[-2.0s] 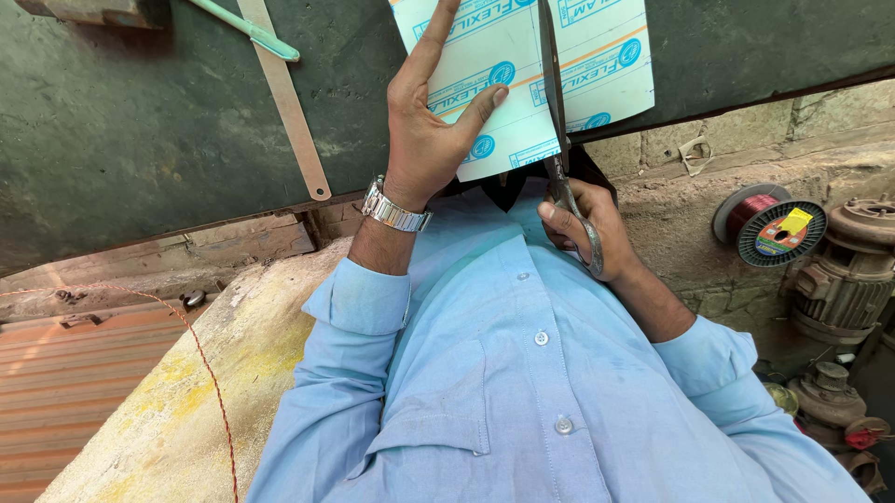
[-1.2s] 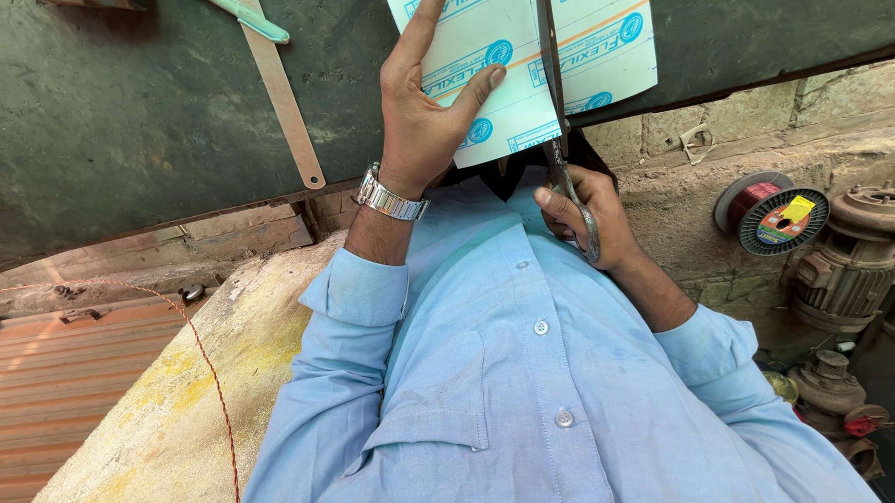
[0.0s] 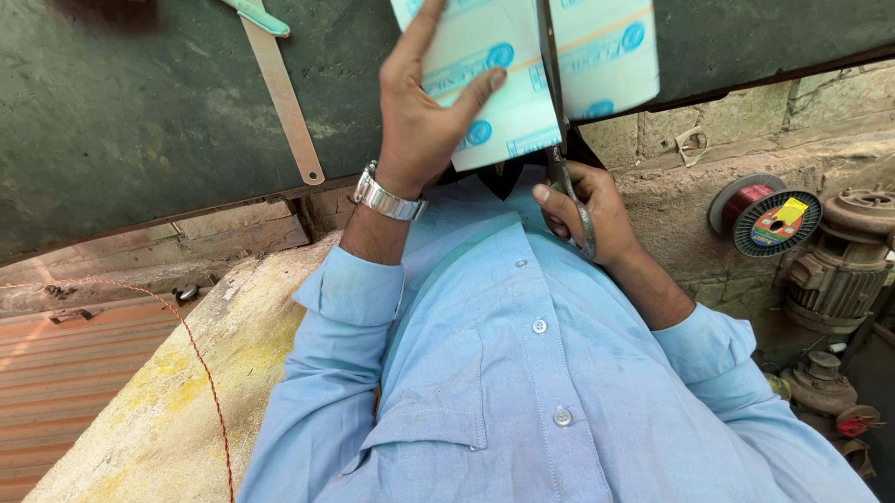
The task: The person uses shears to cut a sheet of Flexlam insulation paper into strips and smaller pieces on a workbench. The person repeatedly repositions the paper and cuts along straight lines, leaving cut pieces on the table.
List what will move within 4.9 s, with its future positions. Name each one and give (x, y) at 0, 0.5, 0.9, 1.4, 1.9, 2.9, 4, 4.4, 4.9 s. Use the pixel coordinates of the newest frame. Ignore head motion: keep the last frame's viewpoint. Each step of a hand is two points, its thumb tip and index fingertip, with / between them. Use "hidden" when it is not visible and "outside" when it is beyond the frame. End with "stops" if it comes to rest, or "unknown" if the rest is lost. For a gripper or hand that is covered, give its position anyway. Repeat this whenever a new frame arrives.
Flexilam insulation paper sheet: (522, 56) (530, 68) (531, 70) (531, 71) (530, 71) (535, 75) stops
large metal shears: (558, 133) (564, 129) (562, 131) (561, 129) (560, 124) (565, 121) stops
left hand: (500, 75)/outside (508, 99)/(461, 11) (507, 100)/(461, 6) (504, 97)/(460, 7) (503, 96)/(454, 7) (515, 114)/(469, 20) (519, 121)/(471, 27) (519, 121)/(471, 27) (513, 120)/(464, 24)
right hand: (535, 189)/(551, 204) (542, 189)/(545, 191) (541, 188)/(546, 192) (537, 186)/(546, 191) (536, 184)/(541, 189) (541, 177)/(537, 179) (543, 173)/(536, 168) (543, 174)/(539, 173) (542, 173)/(546, 175)

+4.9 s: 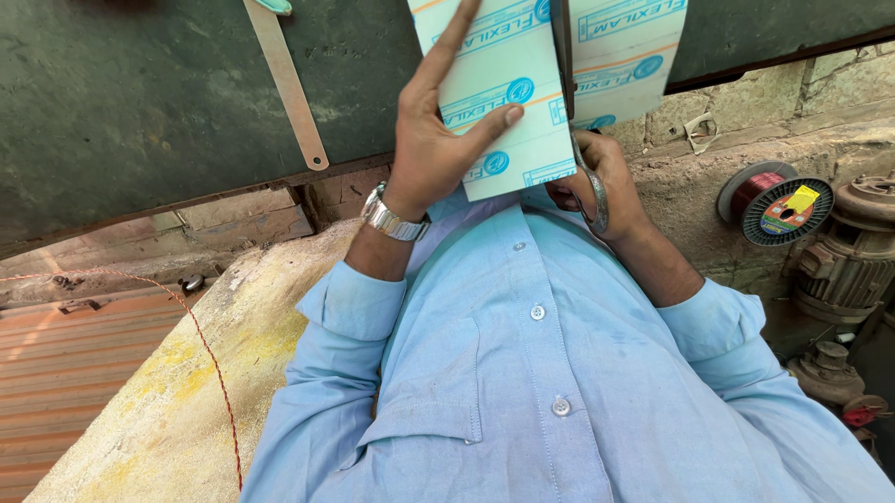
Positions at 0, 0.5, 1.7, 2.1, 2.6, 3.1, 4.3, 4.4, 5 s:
Flexilam insulation paper sheet: (540, 67) (539, 72) (536, 78) (535, 79) (535, 76) (533, 76) (533, 86) stops
large metal shears: (569, 106) (567, 97) (565, 98) (564, 96) (564, 94) (562, 92) (559, 82) stops
left hand: (514, 111)/(464, 14) (498, 47)/outside (491, 51)/(476, 14) (489, 52)/(475, 17) (489, 49)/(475, 20) (488, 52)/(471, 25) (494, 68)/(475, 17) (494, 70)/(471, 13) (491, 70)/(473, 28)
right hand: (544, 166)/(548, 168) (547, 171)/(543, 173) (552, 158)/(542, 160) (548, 157)/(540, 161) (541, 157)/(537, 161) (539, 156)/(536, 156) (536, 163)/(532, 134) stops

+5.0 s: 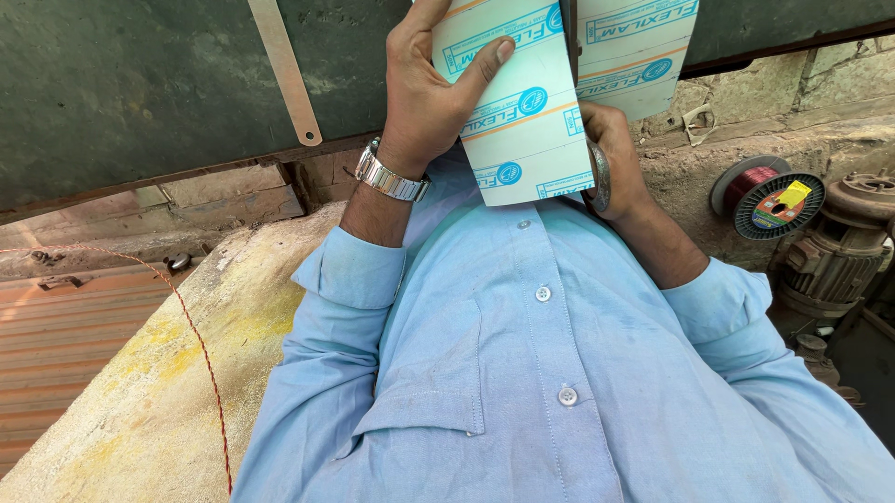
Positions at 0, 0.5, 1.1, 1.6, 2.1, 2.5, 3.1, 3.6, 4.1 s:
large metal shears: (573, 70) (573, 71) (573, 67) (574, 65) (624, 105) (818, 158) (872, 255) (851, 221) hidden
left hand: (508, 49)/(490, 3) (507, 48)/(492, 1) (509, 48)/(494, 1) (508, 50)/(494, 4) (521, 139)/(473, 7) unknown
right hand: (545, 147)/(539, 128) (549, 138)/(540, 131) (543, 140)/(538, 130) (542, 142)/(536, 130) (588, 206)/(588, 175) (664, 334)/(638, 231) (681, 396)/(688, 225) (665, 355)/(652, 243) unknown

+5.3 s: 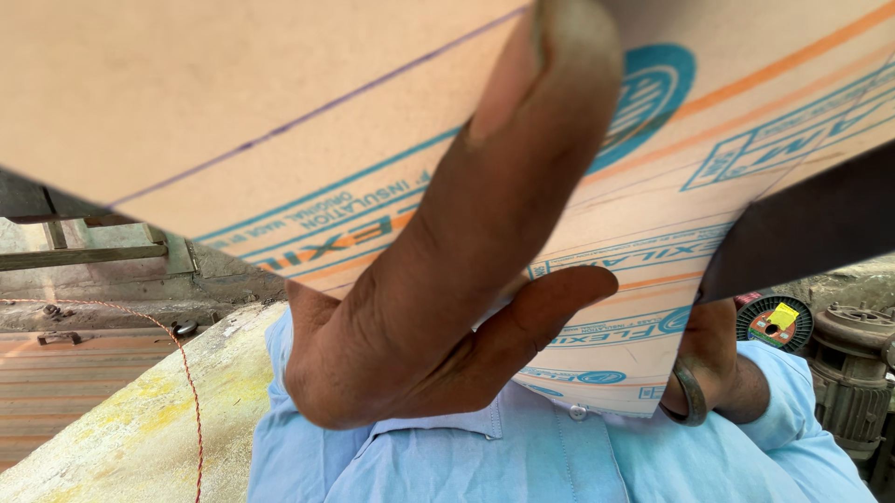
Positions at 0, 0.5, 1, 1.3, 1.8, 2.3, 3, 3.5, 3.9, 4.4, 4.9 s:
Flexilam insulation paper sheet: (434, 140) (433, 141) (479, 144) (479, 134) (596, 129) outside hidden hidden hidden hidden hidden
large metal shears: hidden hidden hidden hidden (703, 196) (632, 155) (608, 107) (609, 96) (618, 87) stops
left hand: (704, 237)/(771, 4) (629, 241)/(637, 58) (600, 253)/(594, 76) (586, 254)/(573, 79) (590, 247)/(522, 80) (584, 230)/outside (571, 243)/outside unknown

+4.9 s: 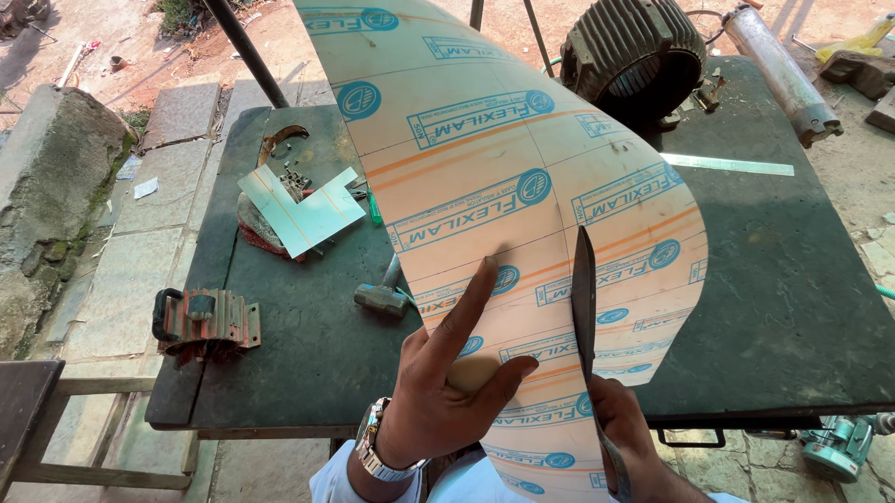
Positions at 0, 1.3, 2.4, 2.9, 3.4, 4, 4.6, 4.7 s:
Flexilam insulation paper sheet: (527, 217) (531, 218) (511, 246) (506, 248) (514, 249) (508, 246) (513, 248) (516, 248)
left hand: (527, 367)/(486, 263) (532, 373)/(488, 272) (506, 315)/(470, 243) (498, 320)/(437, 241) (504, 320)/(448, 243) (505, 325)/(446, 243) (502, 325)/(424, 226) (501, 326)/(424, 228)
right hand: (581, 431)/(547, 393) (563, 438)/(542, 402) (572, 432)/(539, 379) (559, 431)/(537, 388) (564, 438)/(537, 385) (565, 437)/(536, 391) (554, 446)/(534, 398) (551, 443)/(532, 401)

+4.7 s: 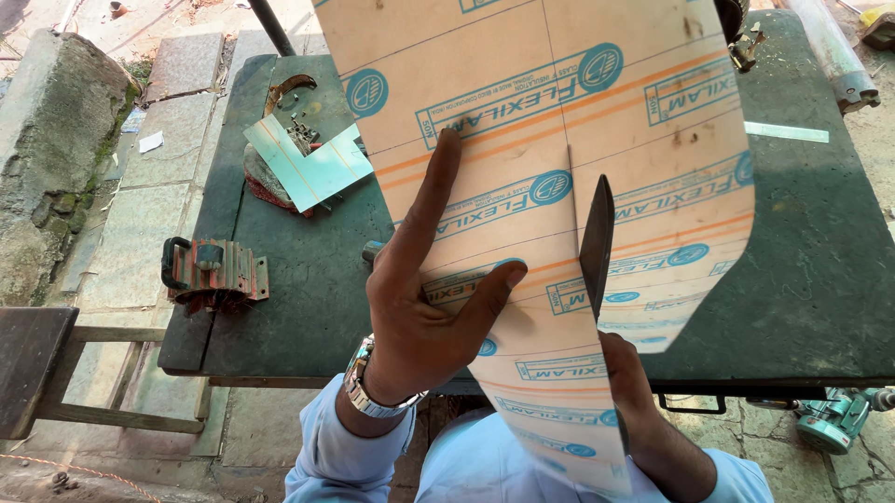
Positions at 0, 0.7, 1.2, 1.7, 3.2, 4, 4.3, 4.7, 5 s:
Flexilam insulation paper sheet: (545, 182) (537, 183) (538, 182) (543, 186) (565, 199) stops
large metal shears: (594, 288) (596, 286) (595, 285) (599, 286) (620, 283) (615, 276) (612, 275) stops
left hand: (520, 270)/(440, 152) (525, 273)/(456, 167) (525, 275)/(457, 170) (529, 277)/(461, 168) (540, 308)/(499, 196) (541, 304)/(496, 193) stops
right hand: (560, 397)/(542, 354) (555, 398)/(544, 348) (558, 393)/(542, 352) (561, 393)/(545, 358) (593, 401)/(552, 341) (563, 388)/(557, 331) (567, 392)/(554, 330) stops

